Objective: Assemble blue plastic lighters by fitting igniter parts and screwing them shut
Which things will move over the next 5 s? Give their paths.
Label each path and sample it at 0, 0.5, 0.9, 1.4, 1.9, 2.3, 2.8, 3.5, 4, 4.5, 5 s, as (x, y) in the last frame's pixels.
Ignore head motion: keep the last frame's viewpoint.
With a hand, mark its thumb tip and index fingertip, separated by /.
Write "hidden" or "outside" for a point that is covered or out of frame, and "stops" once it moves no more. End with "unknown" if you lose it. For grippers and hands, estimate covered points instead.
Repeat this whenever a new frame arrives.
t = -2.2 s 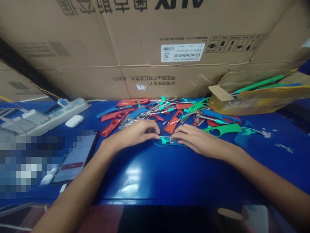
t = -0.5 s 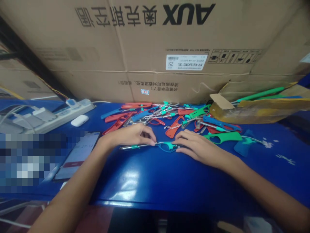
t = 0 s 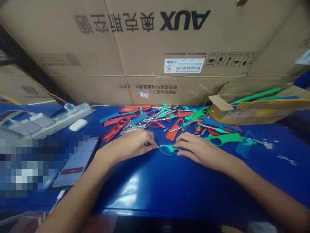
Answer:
blue lighter body with igniter and metal nozzle: (171, 150) (177, 149) (176, 149) (173, 148) (172, 149) (177, 147) (178, 148) (179, 148) (178, 148) (184, 150) (185, 150)
blue lighter cover shell: (217, 124) (217, 124) (217, 124) (217, 124) (217, 124) (217, 124) (217, 124) (217, 124) (217, 124) (217, 124) (222, 120)
left hand: (155, 148)/(157, 152) (161, 147)/(163, 150) (160, 145)/(164, 147) (161, 146)/(167, 145) (162, 146)/(167, 146) (162, 144)/(167, 145) (161, 142)/(164, 148) (163, 144)/(170, 144) (163, 145)/(166, 145) (162, 143)/(163, 145) (163, 144)/(163, 145)
right hand: (178, 154)/(173, 149) (180, 155)/(177, 146) (175, 162)/(167, 147) (173, 162)/(165, 146) (175, 160)/(166, 146) (179, 155)/(171, 141) (179, 156)/(172, 142) (180, 156)/(176, 147) (180, 155)/(180, 151) (217, 119)/(215, 118) (211, 120)/(208, 114)

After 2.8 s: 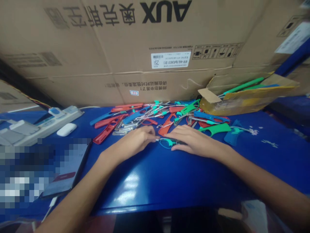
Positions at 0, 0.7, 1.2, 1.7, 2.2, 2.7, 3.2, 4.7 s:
blue lighter body with igniter and metal nozzle: (170, 143) (171, 143) (171, 143) (176, 144) (177, 144) (176, 144) (173, 143) (173, 143)
blue lighter cover shell: (206, 116) (206, 116) (206, 116) (206, 116) (211, 112) (210, 103) (201, 126) (176, 130)
left hand: (154, 139)/(158, 144) (156, 141)/(163, 140) (156, 142)/(159, 141) (155, 140)/(156, 141) (156, 141)/(156, 142) (154, 141)/(155, 142) (151, 144)/(154, 137) (156, 131)/(156, 128)
right hand: (172, 150)/(165, 138) (172, 150)/(168, 142) (172, 150)/(173, 145) (206, 111)/(205, 110) (201, 113)/(198, 108) (207, 103)/(203, 98) (197, 105)/(198, 97) (186, 135)/(185, 126)

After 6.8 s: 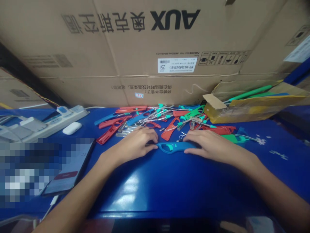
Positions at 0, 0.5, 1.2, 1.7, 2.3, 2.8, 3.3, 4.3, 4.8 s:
blue lighter body with igniter and metal nozzle: (175, 148) (176, 148) (175, 137) (175, 132) (179, 127) (169, 134) (166, 142) (156, 143) (157, 141)
blue lighter cover shell: (176, 147) (177, 147) (175, 136) (175, 132) (181, 127) (171, 134) (168, 144) (156, 149) (157, 147)
left hand: (158, 148)/(157, 145) (158, 145)/(155, 148) (161, 138)/(160, 136) (158, 132)/(164, 129) (173, 141)/(169, 138) (169, 133)/(168, 129) (167, 128)/(172, 134) (168, 129)/(162, 137) (168, 131)/(164, 138)
right hand: (184, 151)/(183, 144) (184, 152)/(186, 146) (182, 141)/(187, 136) (183, 138)/(187, 132) (184, 125)/(182, 142) (173, 147)/(175, 149) (169, 149)/(170, 161) unknown

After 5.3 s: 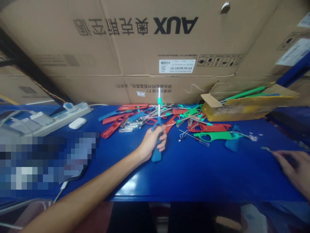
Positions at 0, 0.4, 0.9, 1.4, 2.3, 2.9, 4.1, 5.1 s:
blue lighter body with igniter and metal nozzle: (158, 136) (158, 137) (158, 138) (158, 136) (159, 126) (172, 128) (172, 131) (154, 123)
blue lighter cover shell: (157, 141) (157, 142) (158, 143) (157, 141) (158, 129) (169, 131) (169, 134) (158, 125)
tiny silver screw: hidden hidden (273, 151) (241, 143) (172, 125) hidden hidden hidden
left hand: (168, 127)/(164, 133) (169, 127)/(166, 134) (170, 127)/(166, 135) (169, 125)/(164, 134) (171, 126)/(163, 126) (178, 139)/(176, 136) (180, 144)/(180, 135) (164, 120)/(162, 124)

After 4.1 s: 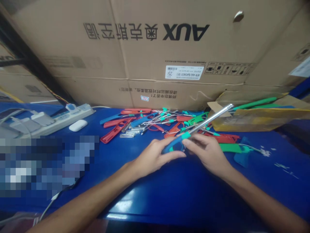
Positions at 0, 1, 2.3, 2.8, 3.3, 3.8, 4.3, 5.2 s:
blue lighter body with igniter and metal nozzle: (177, 141) (158, 131) stops
blue lighter cover shell: (173, 144) (162, 133) stops
left hand: (186, 157)/(185, 145) (169, 128)/(166, 131) (170, 128)/(168, 131) (169, 129)/(169, 132) (169, 128)/(168, 135) (168, 128)/(168, 135) (174, 136)/(170, 133) (171, 133)/(173, 135)
right hand: (183, 142)/(183, 146) (174, 148)/(175, 149) (179, 139)/(175, 139) (178, 138)/(177, 140) (179, 139)/(178, 140) (177, 138)/(175, 133) (178, 137)/(172, 136) (205, 155)/(211, 153)

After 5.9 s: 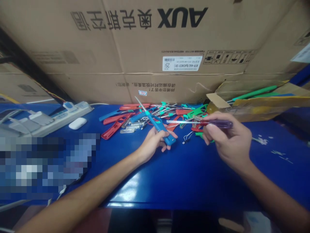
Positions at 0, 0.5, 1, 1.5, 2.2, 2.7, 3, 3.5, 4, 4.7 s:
blue lighter body with igniter and metal nozzle: (159, 127) (160, 128) (161, 128) (161, 129) (160, 129) (161, 127) (161, 127) (161, 127) (149, 123) (152, 124)
blue lighter cover shell: (162, 131) (162, 131) (163, 131) (164, 132) (163, 132) (164, 131) (163, 130) (163, 130) (151, 128) (154, 129)
screwdriver with dark red handle: (202, 122) (197, 131) (198, 131) (195, 131) (193, 131) (193, 129) (192, 128) (194, 128) (181, 141) (182, 144)
left hand: (170, 134)/(168, 128) (170, 135)/(168, 128) (170, 135)/(169, 128) (172, 136)/(169, 130) (173, 133)/(168, 128) (174, 133)/(168, 129) (174, 132)/(169, 129) (175, 130)/(169, 129) (150, 117)/(159, 125) (153, 117)/(160, 125)
right hand: (207, 125)/(205, 121) (198, 130)/(197, 129) (196, 131)/(196, 130) (192, 132)/(194, 127) (203, 127)/(195, 114) (197, 129)/(197, 113) (196, 128)/(192, 115) (194, 125)/(193, 118) (180, 145)/(179, 142) (179, 145)/(182, 148)

